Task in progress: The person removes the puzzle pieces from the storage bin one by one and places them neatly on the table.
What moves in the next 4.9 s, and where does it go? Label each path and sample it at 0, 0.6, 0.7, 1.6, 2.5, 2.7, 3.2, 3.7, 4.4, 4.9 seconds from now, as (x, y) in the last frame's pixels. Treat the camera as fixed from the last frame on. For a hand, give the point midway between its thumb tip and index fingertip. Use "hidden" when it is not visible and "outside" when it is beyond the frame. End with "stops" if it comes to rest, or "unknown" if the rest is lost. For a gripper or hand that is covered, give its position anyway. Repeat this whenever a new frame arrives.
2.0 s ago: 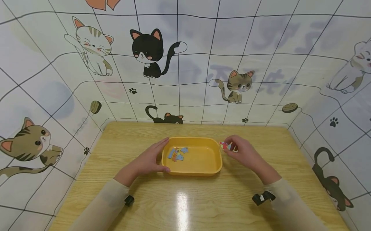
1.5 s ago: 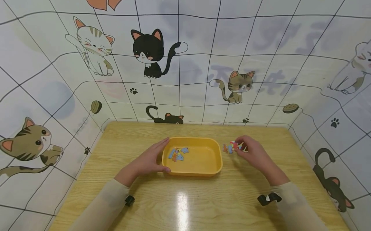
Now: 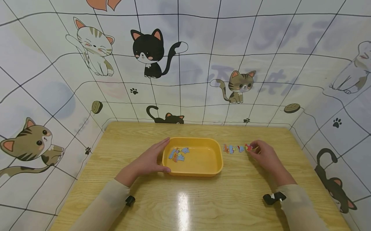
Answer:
right hand: (251, 149) (252, 150) (252, 151) (251, 150) (235, 144) (226, 145) (208, 150) (194, 152) (182, 155) (180, 155)

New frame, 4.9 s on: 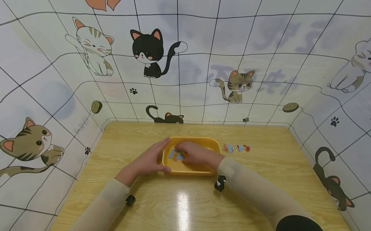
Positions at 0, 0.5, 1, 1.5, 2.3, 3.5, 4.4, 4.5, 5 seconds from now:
blue and yellow puzzle piece: (179, 155) (180, 155) (180, 155) (181, 155) (188, 154) (202, 152) (221, 148) (223, 147) (235, 147)
right hand: (180, 155) (181, 154) (181, 155) (181, 155) (188, 154) (203, 153) (222, 148) (225, 148) (237, 148)

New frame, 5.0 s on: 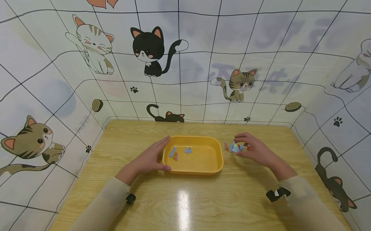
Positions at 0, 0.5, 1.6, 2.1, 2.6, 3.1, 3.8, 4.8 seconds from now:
blue and yellow puzzle piece: (236, 147) (247, 149) (257, 151) stops
right hand: (238, 148) (248, 149) (258, 150) (256, 150) (256, 150) (256, 150) (254, 146) (236, 142)

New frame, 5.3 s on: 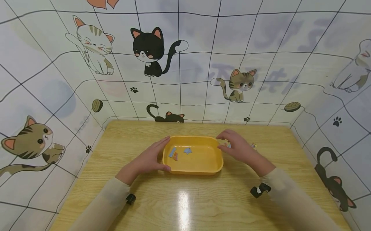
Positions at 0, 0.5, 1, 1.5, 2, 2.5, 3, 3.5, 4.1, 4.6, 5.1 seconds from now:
right hand: (219, 144) (207, 147) (197, 150) (192, 152) (190, 154) (190, 154) (188, 155) (187, 156) (188, 156) (188, 155) (195, 153)

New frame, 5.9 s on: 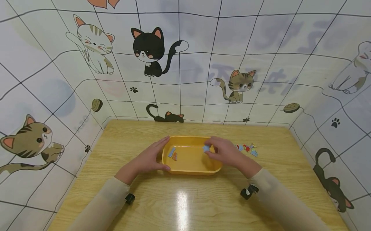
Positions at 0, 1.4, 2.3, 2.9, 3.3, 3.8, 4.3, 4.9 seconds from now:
small light blue puzzle piece: (207, 148) (239, 143) (256, 145) (263, 147) stops
right hand: (207, 150) (240, 144) (258, 145) (264, 148) stops

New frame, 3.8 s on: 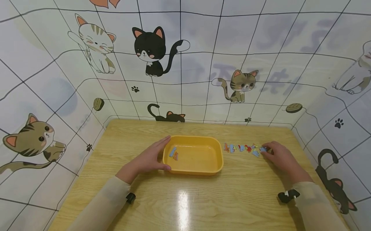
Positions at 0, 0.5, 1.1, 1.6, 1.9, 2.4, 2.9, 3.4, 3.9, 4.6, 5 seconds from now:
right hand: (264, 150) (264, 150) (264, 150) (260, 147) (251, 145) (234, 143) (213, 148) (198, 151) (186, 156) (179, 158) (178, 157)

